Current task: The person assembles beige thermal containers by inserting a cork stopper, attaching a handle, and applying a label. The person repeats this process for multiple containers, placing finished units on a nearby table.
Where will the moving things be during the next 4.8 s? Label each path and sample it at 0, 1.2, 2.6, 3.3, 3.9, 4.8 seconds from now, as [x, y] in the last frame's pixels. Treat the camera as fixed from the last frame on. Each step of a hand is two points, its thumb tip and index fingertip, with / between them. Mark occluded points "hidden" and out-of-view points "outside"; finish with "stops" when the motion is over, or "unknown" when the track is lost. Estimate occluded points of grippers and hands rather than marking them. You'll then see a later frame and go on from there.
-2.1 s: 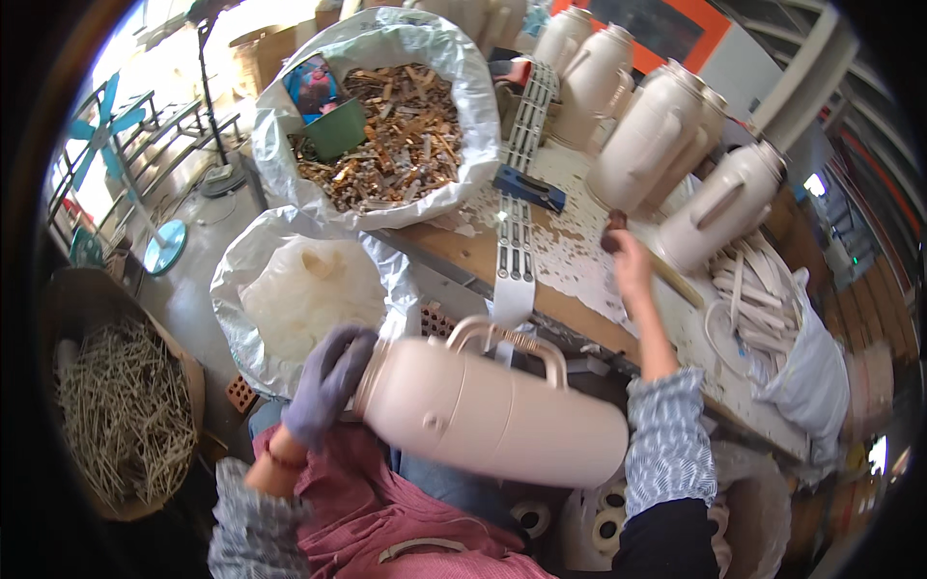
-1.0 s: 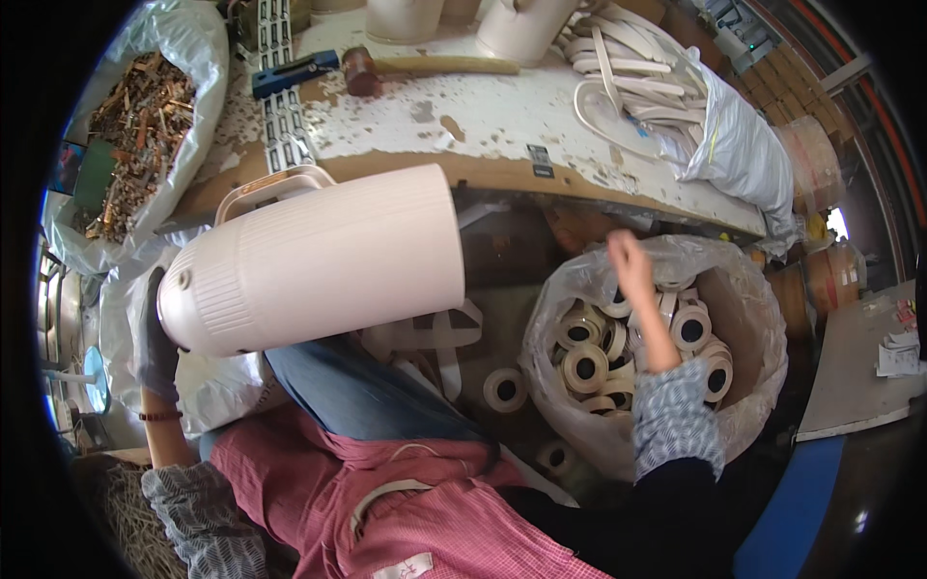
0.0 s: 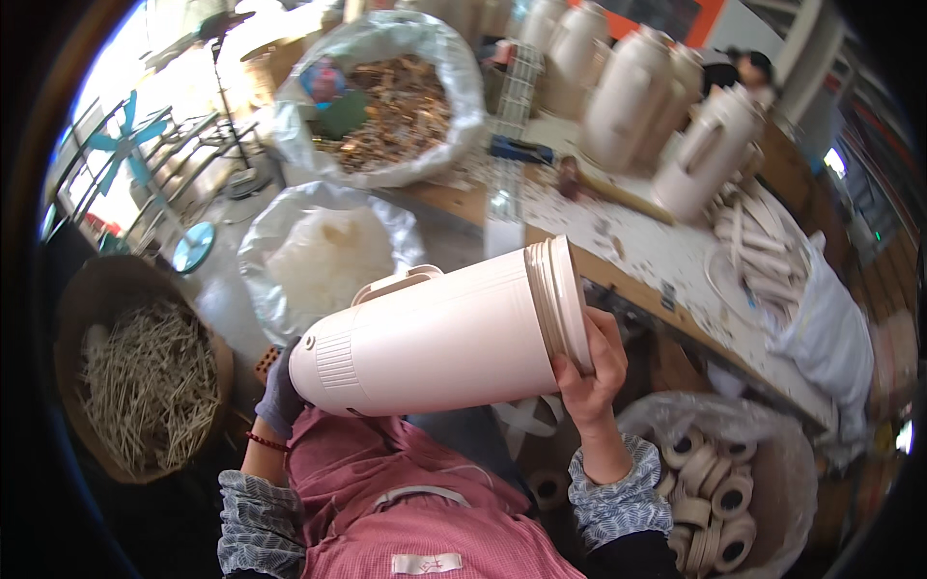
beige thermos shell: [432, 336] [353, 416] [375, 462] [375, 462] [367, 451] [692, 185]
round beige base cap: [565, 304] [413, 404] hidden hidden hidden hidden
beige U-shaped carry handle: [717, 289] [717, 289] [573, 195] [382, 301] [368, 307] [630, 178]
left hand: [311, 363]/[313, 337] [295, 421]/[301, 397] [413, 395]/[422, 332] [328, 416]/[326, 407] [339, 420]/[341, 414] [274, 378]/[283, 366]
right hand: [546, 356]/[571, 312] [419, 504]/[395, 518] [572, 271]/[544, 232] [417, 374]/[401, 371] [417, 391]/[406, 391] [756, 221]/[754, 219]

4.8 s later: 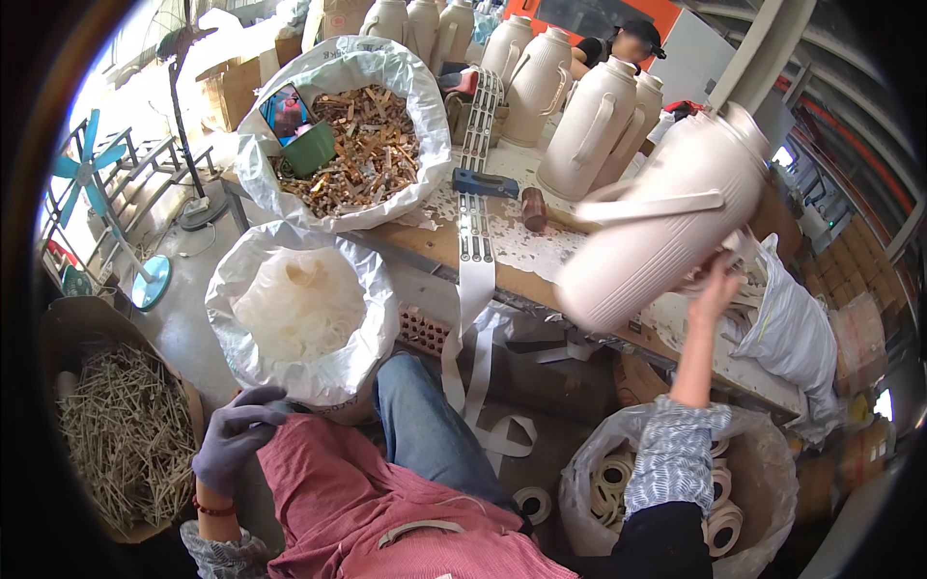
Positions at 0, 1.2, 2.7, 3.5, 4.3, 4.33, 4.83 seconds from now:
beige thermos shell: [663, 220] hidden [659, 188] stops
beige thermos shell: hidden outside [334, 425] [312, 418] [313, 423] [311, 425] [213, 447]
black label sticker: hidden hidden hidden [311, 412] [331, 398] [337, 400] hidden
left hand: [271, 434]/[281, 423] outside [240, 339]/[245, 328] [279, 397]/[261, 344] [285, 410]/[254, 349] [281, 410]/[249, 350] [155, 464]/[119, 418]
right hand: [724, 250]/[721, 247] [524, 215]/[527, 206] [388, 368]/[400, 316] [316, 402]/[324, 397] [332, 390]/[346, 367] [342, 383]/[355, 361] [301, 438]/[293, 403]

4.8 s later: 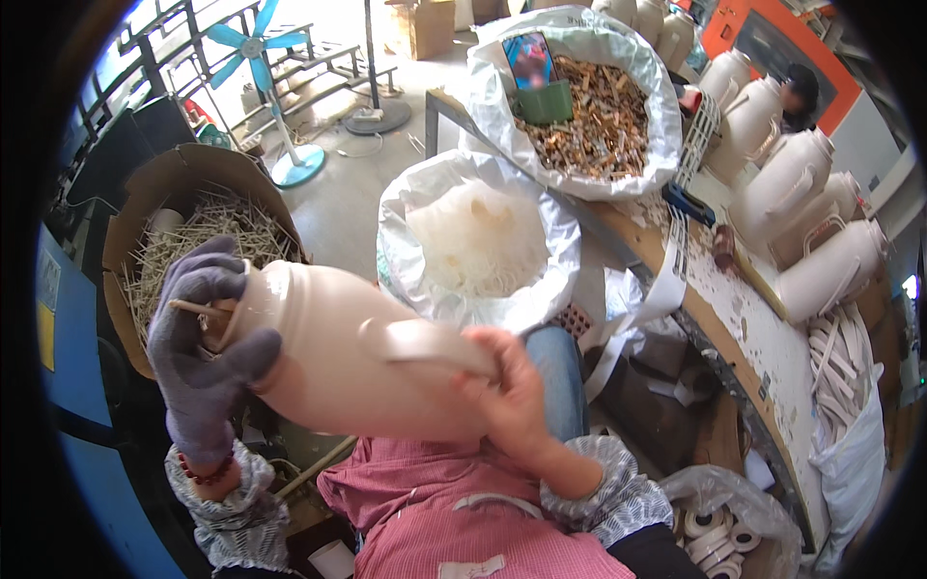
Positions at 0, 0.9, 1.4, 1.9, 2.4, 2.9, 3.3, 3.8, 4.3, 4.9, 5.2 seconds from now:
beige thermos shell: [362, 355] [290, 358] [263, 239] [483, 303] [472, 307] [491, 309] [470, 280] [494, 433] [506, 459] stops
translucent sealing ring: hidden hidden [569, 303] [584, 280] hidden hidden hidden hidden hidden hidden hidden
left hand: [278, 353]/[245, 284] [211, 360]/[196, 359] [289, 259]/[271, 215] [562, 336]/[566, 238] [557, 350]/[581, 265] [576, 355]/[609, 279] [473, 313]/[414, 211] [457, 414]/[460, 361] [486, 402]/[487, 374] [475, 403]/[484, 381] [478, 404]/[485, 385]
right hand: [458, 376]/[466, 338] [493, 271]/[495, 274] [570, 290]/[564, 306] [579, 304]/[568, 285] [557, 335]/[551, 329] [575, 338]/[571, 333] [629, 158]/[613, 149] [620, 131]/[621, 129] [505, 386]/[493, 368] [514, 391]/[505, 377] [512, 396]/[504, 378]

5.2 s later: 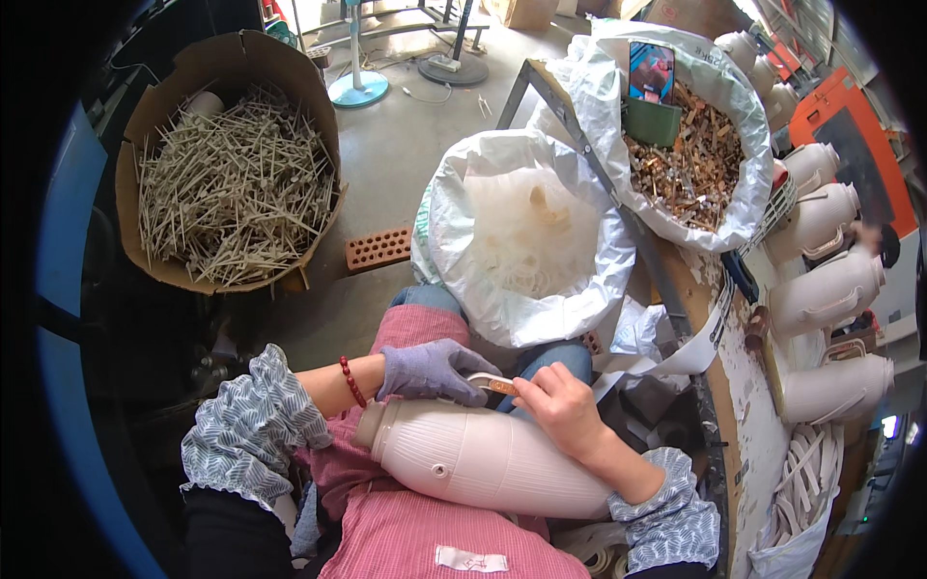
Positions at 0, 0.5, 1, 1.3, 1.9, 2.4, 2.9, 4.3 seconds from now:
beige thermos shell: [490, 457] [498, 458] [489, 440] [487, 450] [487, 450] [462, 429] [583, 470] [535, 323]
small copper trim strip: hidden hidden hidden [501, 352] [465, 460] [450, 489] hidden [557, 239]
left hand: [485, 403]/[494, 382] [500, 395]/[493, 389] [442, 457]/[460, 432] [497, 378]/[495, 351] [421, 502]/[436, 446] [401, 496]/[429, 476] [504, 421]/[524, 372] [435, 241]/[450, 244]
right hand: [520, 404]/[521, 384] [630, 268]/[633, 257] [686, 193]/[688, 187] [531, 358]/[522, 339] [480, 472]/[476, 457] [453, 514]/[452, 492] [613, 461]/[618, 435] [584, 569]/[603, 572]

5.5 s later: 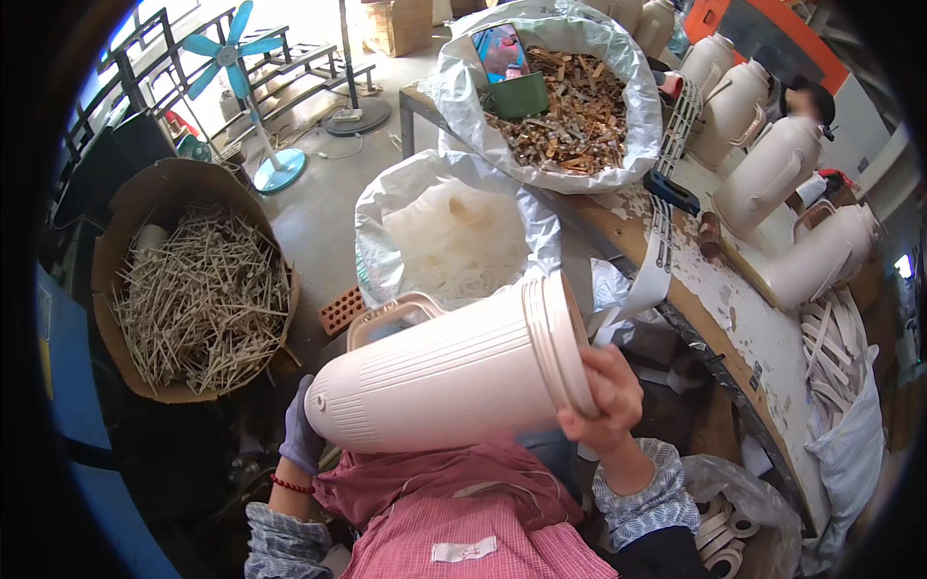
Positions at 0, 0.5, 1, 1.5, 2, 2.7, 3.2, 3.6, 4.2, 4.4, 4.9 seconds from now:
beige thermos shell: [442, 373] [453, 430] [475, 384] [495, 476] [495, 476] [483, 480] [476, 482] [458, 467] [785, 188] [780, 183] [759, 188]
beige U-shaped carry handle: hidden hidden hidden [762, 341] [571, 286] [477, 323] [473, 324] [342, 331] [771, 141] [757, 158] hidden
beige U-shaped carry handle: hidden hidden hidden [727, 370] [496, 311] [474, 314] stops
left hand: [313, 389]/[330, 382] [396, 462]/[410, 404] [450, 419]/[418, 380] [653, 402]/[711, 339] [490, 412]/[483, 390] [449, 435]/[452, 433] [441, 439]/[444, 434] [354, 414]/[394, 421] [396, 390]/[401, 361] [387, 387]/[373, 337] [301, 516]/[289, 509]
right hand: [547, 408]/[565, 370] [485, 369]/[479, 378] [791, 372]/[802, 359] [793, 393]/[807, 372] [585, 414]/[564, 402] [548, 422]/[532, 406] [535, 431]/[520, 416] [524, 387]/[503, 331] [817, 215]/[819, 215] [799, 198]/[805, 205] [557, 322]/[560, 303]

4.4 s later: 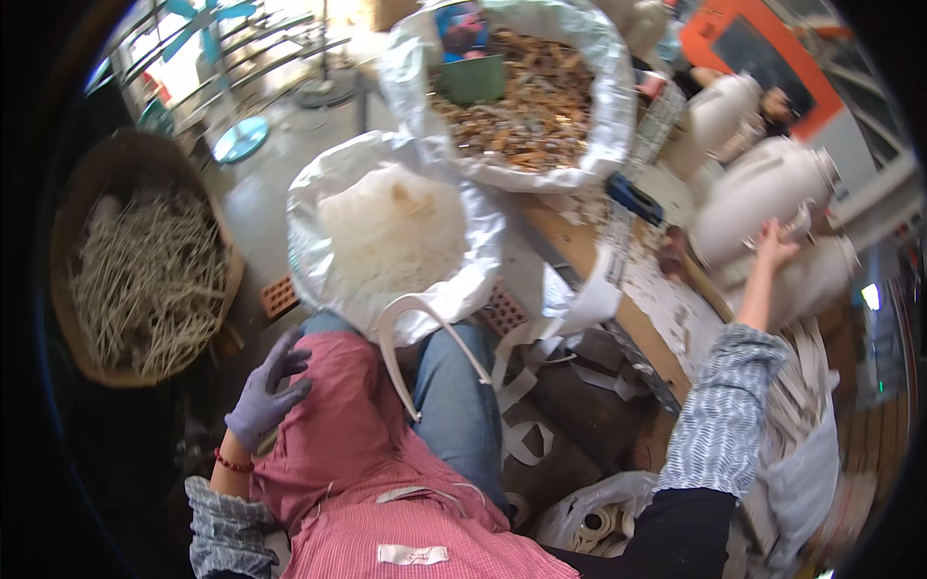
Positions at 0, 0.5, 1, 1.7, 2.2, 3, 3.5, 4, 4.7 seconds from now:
beige thermos shell: [760, 200] [733, 202] stops
beige thermos shell: hidden hidden [298, 556] [334, 325] [235, 334] [221, 407] [215, 388] [218, 396] [219, 388]
beige U-shaped carry handle: [403, 304] [403, 304] [693, 270] hidden hidden hidden hidden hidden hidden
translucent sealing ring: hidden hidden hidden hidden hidden hidden [440, 280] [416, 275] [372, 312]
left hand: [308, 387]/[296, 333] [244, 502]/[233, 495] [288, 539]/[274, 530] [306, 511]/[319, 506] [112, 265]/[123, 217] [266, 453]/[272, 446] [256, 408]/[239, 384] [216, 427]/[216, 418] [128, 370]/[151, 344]
right hand: [780, 218]/[785, 226] [493, 327]/[498, 307] [681, 303]/[671, 301] [386, 409]/[387, 369] [356, 439]/[328, 435] [427, 278]/[426, 269] [432, 285]/[435, 281] [413, 284]/[420, 279] [359, 386]/[340, 358]

